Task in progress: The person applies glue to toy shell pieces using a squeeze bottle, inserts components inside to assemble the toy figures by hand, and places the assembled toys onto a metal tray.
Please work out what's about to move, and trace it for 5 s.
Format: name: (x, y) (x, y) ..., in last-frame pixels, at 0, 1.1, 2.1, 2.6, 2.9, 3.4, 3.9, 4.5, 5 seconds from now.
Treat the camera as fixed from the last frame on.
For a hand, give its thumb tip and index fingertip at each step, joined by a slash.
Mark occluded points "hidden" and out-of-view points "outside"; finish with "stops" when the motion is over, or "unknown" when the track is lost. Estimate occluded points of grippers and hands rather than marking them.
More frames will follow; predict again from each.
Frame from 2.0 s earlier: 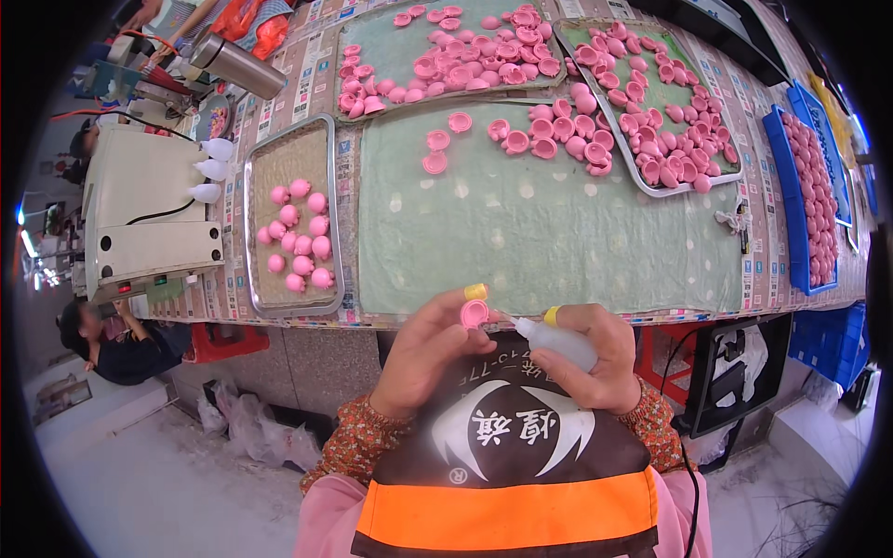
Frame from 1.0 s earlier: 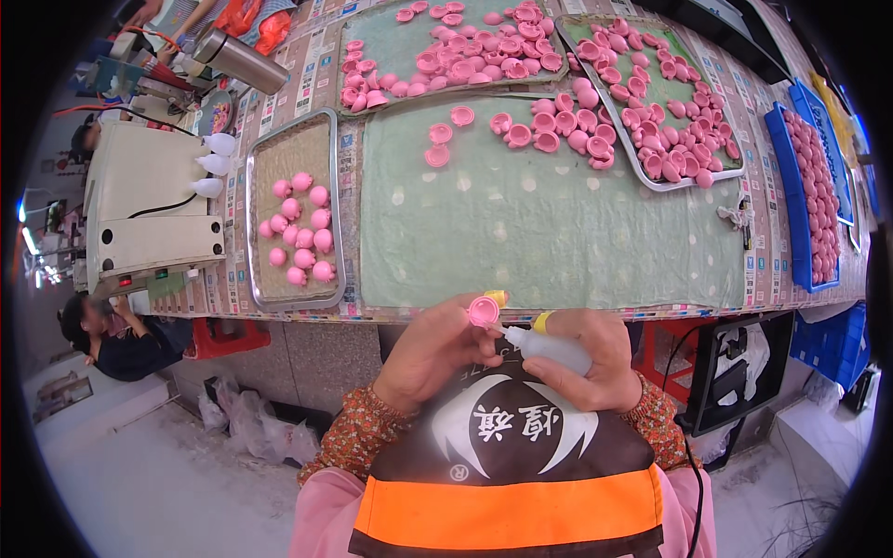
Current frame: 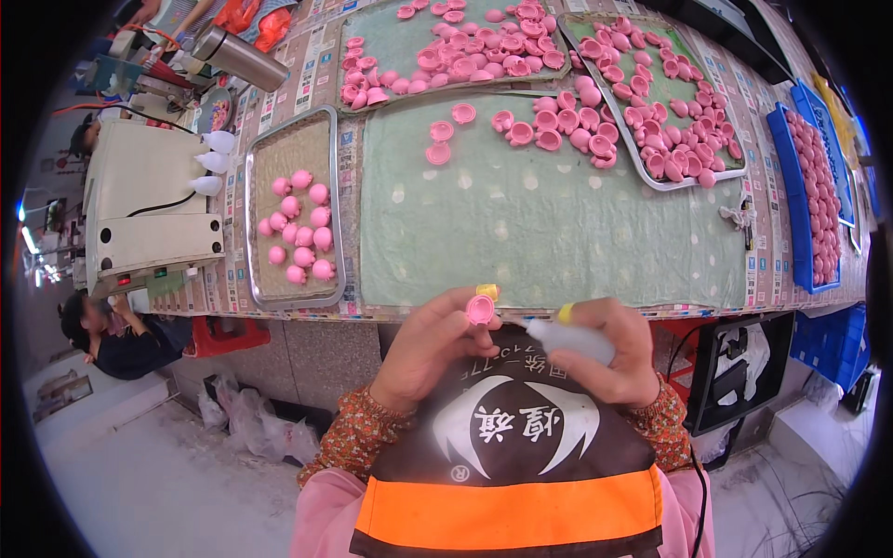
translucent glue squeeze bottle: (573, 340) (698, 233) stops
pink toy shell half: (480, 310) (475, 290) (486, 276) (483, 279) (487, 277) (490, 277) (489, 275) (483, 289) (494, 305)
pink toy shell half: hidden hidden hidden (589, 252) (591, 252) (596, 257) (587, 250) (563, 259) (510, 313)
left hand: (462, 312)/(485, 291) (453, 298)/(480, 273) (466, 282)/(494, 258) (465, 286)/(491, 260) (469, 289)/(494, 259) (475, 287)/(495, 258) (472, 285)/(494, 257) (472, 302)/(486, 273) (496, 327)/(498, 279)
right hand: (555, 367)/(571, 324) (612, 191)/(621, 163) (592, 235)/(595, 228) (594, 250)/(601, 241) (588, 258)/(599, 250) (592, 261)/(603, 255) (578, 255)/(592, 247) (565, 265)/(575, 256) (521, 331)/(526, 301)

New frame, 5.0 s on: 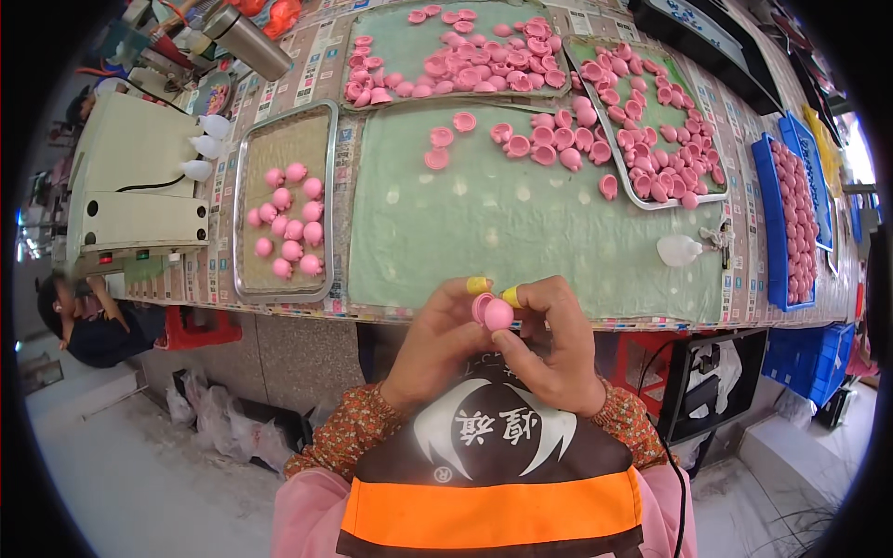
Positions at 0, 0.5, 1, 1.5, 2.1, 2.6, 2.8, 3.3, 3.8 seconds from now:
pink toy shell half: (483, 307) (488, 316) (487, 317) (487, 323) (486, 323) (486, 339) (486, 343) (483, 329) (473, 324)
pink toy shell half: (498, 315) (493, 316) (490, 317) (490, 323) (488, 324) (489, 339) (487, 343) (484, 329) (473, 324)
left hand: (484, 328)/(486, 282) (484, 339)/(479, 301) (486, 341)/(483, 303) (481, 336)/(480, 298) (481, 335)/(471, 301) (486, 356)/(470, 325) (486, 359)/(469, 330) (490, 346)/(478, 316) (481, 337)/(477, 304)
right hand: (507, 333)/(515, 304) (498, 339)/(511, 309) (499, 340)/(510, 313) (490, 340)/(506, 304) (498, 337)/(506, 311) (501, 355)/(500, 332) (500, 359)/(501, 337) (499, 343)/(503, 324) (505, 338)/(501, 316)

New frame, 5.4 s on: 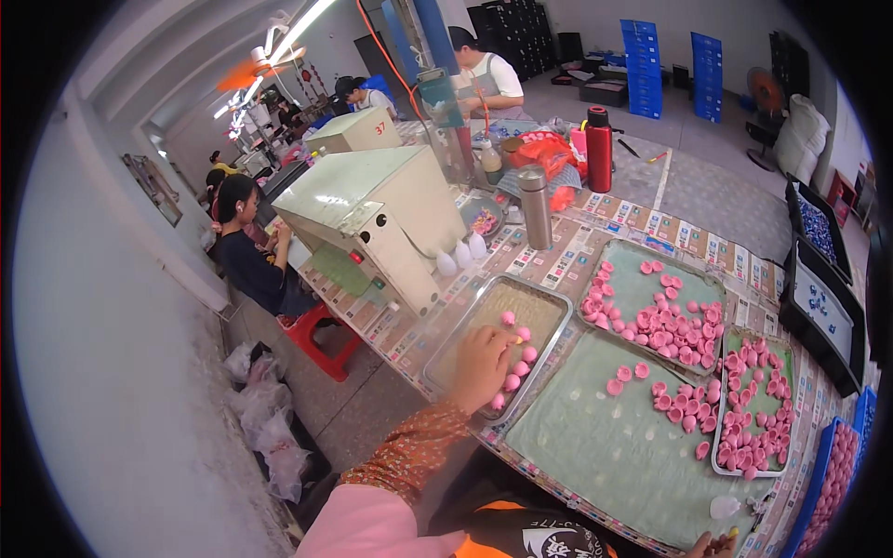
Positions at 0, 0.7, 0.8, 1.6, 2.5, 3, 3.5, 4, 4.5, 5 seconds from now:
translucent glue squeeze bottle: (724, 508) (726, 513) (728, 514) (681, 507) (645, 501) (638, 499) (664, 502) (657, 513) (640, 524) (628, 530)
pink toy shell half: (614, 386) (614, 386) (614, 386) hidden (614, 498) (601, 501) (606, 482) (603, 477) (590, 471) (591, 483)
left hand: (510, 351)/(513, 343) (585, 412)/(568, 415) (581, 408)/(563, 413) (616, 396)/(622, 379) (610, 495)/(617, 489) (598, 498)/(607, 492) (601, 477)/(618, 479) (594, 475)/(614, 468) (585, 474)/(601, 462) (587, 487)/(603, 467)
right hand: (705, 532)/(724, 536) (721, 520)/(730, 517) (721, 517)/(729, 513) (671, 508)/(686, 496) (618, 501)/(642, 487) (618, 508)/(640, 486) (648, 505)/(669, 481) (646, 515)/(668, 496) (621, 531)/(650, 513) (601, 542)/(629, 530)

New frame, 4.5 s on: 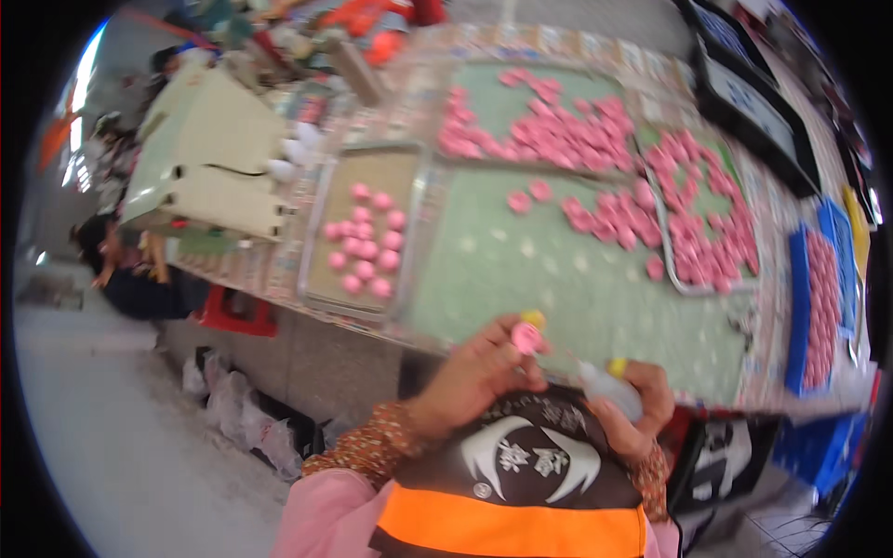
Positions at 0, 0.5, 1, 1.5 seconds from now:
translucent glue squeeze bottle: (611, 392) (592, 411) (586, 409) (583, 407)
pink toy shell half: (526, 338) (538, 351) (541, 353) (539, 359)
left hand: (517, 346)/(537, 322) (527, 361)/(542, 327) (532, 365)/(545, 333) (528, 365)/(543, 345)
right hand: (594, 400)/(621, 370) (572, 423)/(600, 403) (566, 420)/(592, 403) (565, 417)/(588, 399)

